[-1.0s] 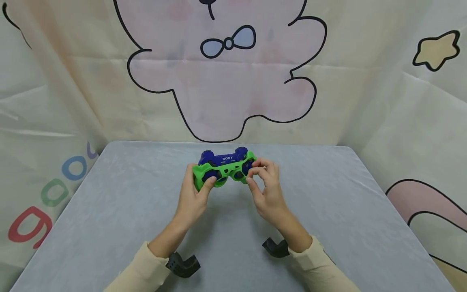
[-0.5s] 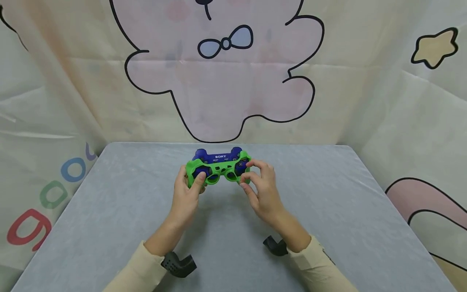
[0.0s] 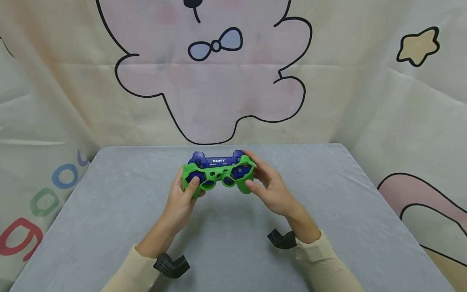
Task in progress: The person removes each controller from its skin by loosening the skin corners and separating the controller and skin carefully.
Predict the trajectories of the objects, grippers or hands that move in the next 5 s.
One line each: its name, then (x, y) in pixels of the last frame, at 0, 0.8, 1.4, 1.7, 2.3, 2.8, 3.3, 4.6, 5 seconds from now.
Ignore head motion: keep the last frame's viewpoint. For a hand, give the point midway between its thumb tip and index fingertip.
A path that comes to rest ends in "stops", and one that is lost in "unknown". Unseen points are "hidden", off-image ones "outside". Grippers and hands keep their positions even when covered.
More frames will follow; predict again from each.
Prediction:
blue game controller: (218, 165) (222, 171) (222, 171) (217, 170) (223, 173) (225, 167) (227, 166) (226, 169) (231, 167)
green silicone controller skin: (218, 174) (221, 180) (221, 180) (215, 179) (223, 184) (225, 175) (226, 177) (224, 178) (230, 175)
right hand: (248, 166) (257, 179) (262, 185) (256, 192) (261, 202) (259, 176) (267, 174) (250, 163) (257, 159)

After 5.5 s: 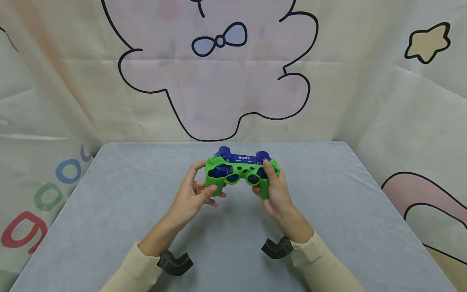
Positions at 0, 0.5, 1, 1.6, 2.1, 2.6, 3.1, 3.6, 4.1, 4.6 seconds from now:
blue game controller: (242, 163) (244, 161) (248, 160) (249, 156) (241, 159) (243, 159) (246, 156) (237, 164) (232, 167) (232, 168)
green silicone controller skin: (242, 172) (243, 169) (247, 169) (247, 165) (239, 168) (241, 168) (244, 165) (235, 177) (231, 179) (232, 180)
left hand: (217, 175) (215, 184) (219, 191) (223, 186) (216, 183) (218, 190) (214, 186) (201, 169) stops
right hand: (264, 156) (263, 157) (270, 160) (272, 153) (260, 157) (264, 158) (270, 157) (260, 162) (254, 163) (252, 165)

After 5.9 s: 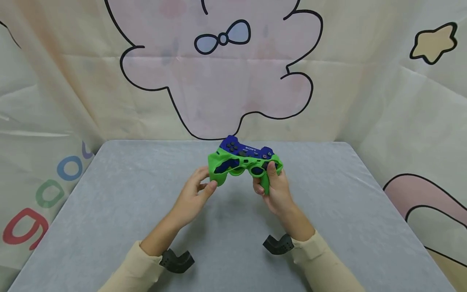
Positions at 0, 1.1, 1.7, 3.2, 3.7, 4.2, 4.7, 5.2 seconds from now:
blue game controller: (247, 154) (252, 152) (246, 156) (231, 171) (231, 172) (232, 170) (228, 166) (228, 162)
green silicone controller skin: (244, 165) (251, 166) (244, 172) (241, 186) (243, 187) (245, 182) (242, 180) (240, 178)
left hand: (222, 175) (236, 201) (220, 185) (219, 177) (221, 187) (222, 182) (216, 180) (215, 176)
right hand: (272, 162) (281, 155) (274, 157) (257, 160) (261, 160) (267, 157) (267, 155) (271, 165)

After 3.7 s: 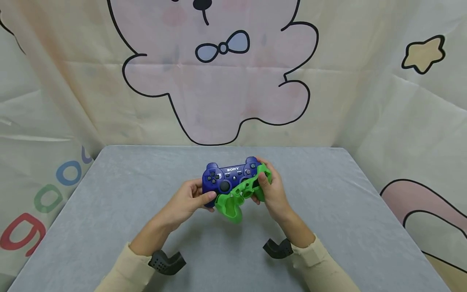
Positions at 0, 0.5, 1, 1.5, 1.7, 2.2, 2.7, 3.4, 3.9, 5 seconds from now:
blue game controller: (231, 176) (232, 174) (228, 170) (228, 166) (227, 165) (221, 163) (212, 158) (213, 157) (216, 160) (212, 156)
green silicone controller skin: (243, 191) (244, 186) (242, 184) (240, 182) (237, 181) (234, 176) (226, 170) (227, 170) (228, 174) (234, 170)
left hand: (221, 191) (222, 186) (216, 184) (216, 179) (215, 177) (211, 177) (199, 171) stops
right hand: (260, 164) (266, 161) (267, 159) (271, 169) (271, 170) (261, 160) (248, 179) stops

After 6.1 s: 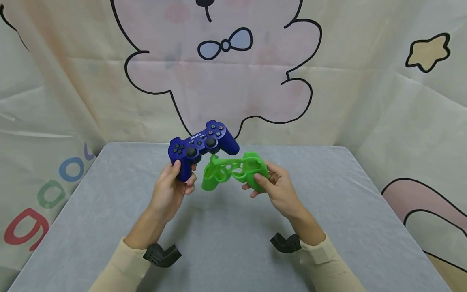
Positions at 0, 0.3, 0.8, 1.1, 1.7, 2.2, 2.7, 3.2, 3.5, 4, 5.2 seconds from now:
blue game controller: (201, 145) (197, 141) (199, 145) (202, 145) (213, 146) (214, 149) (220, 150) (222, 151) stops
green silicone controller skin: (235, 170) (238, 168) (244, 170) (241, 171) (245, 171) (246, 170) (246, 169) (249, 168) stops
left hand: (187, 158) (184, 155) (183, 157) (187, 155) (199, 152) (202, 152) (209, 152) (210, 154) (208, 156) (207, 157) (216, 153)
right hand: (254, 169) (256, 169) (259, 169) (259, 169) (263, 168) (264, 167) stops

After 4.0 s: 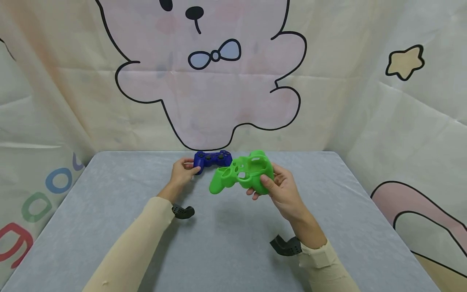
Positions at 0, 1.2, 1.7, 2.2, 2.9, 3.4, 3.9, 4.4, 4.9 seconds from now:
green silicone controller skin: (242, 172) (240, 173) (230, 176) (220, 182) (223, 178) (222, 181) (224, 179) (221, 181) (219, 184)
left hand: (199, 164) (207, 160) (213, 170) (197, 166) (206, 173) (203, 172) (203, 174) (202, 177) (201, 182)
right hand: (259, 171) (256, 171) (250, 173) (243, 181) (250, 171) (252, 178) (251, 173) (247, 175) (245, 181)

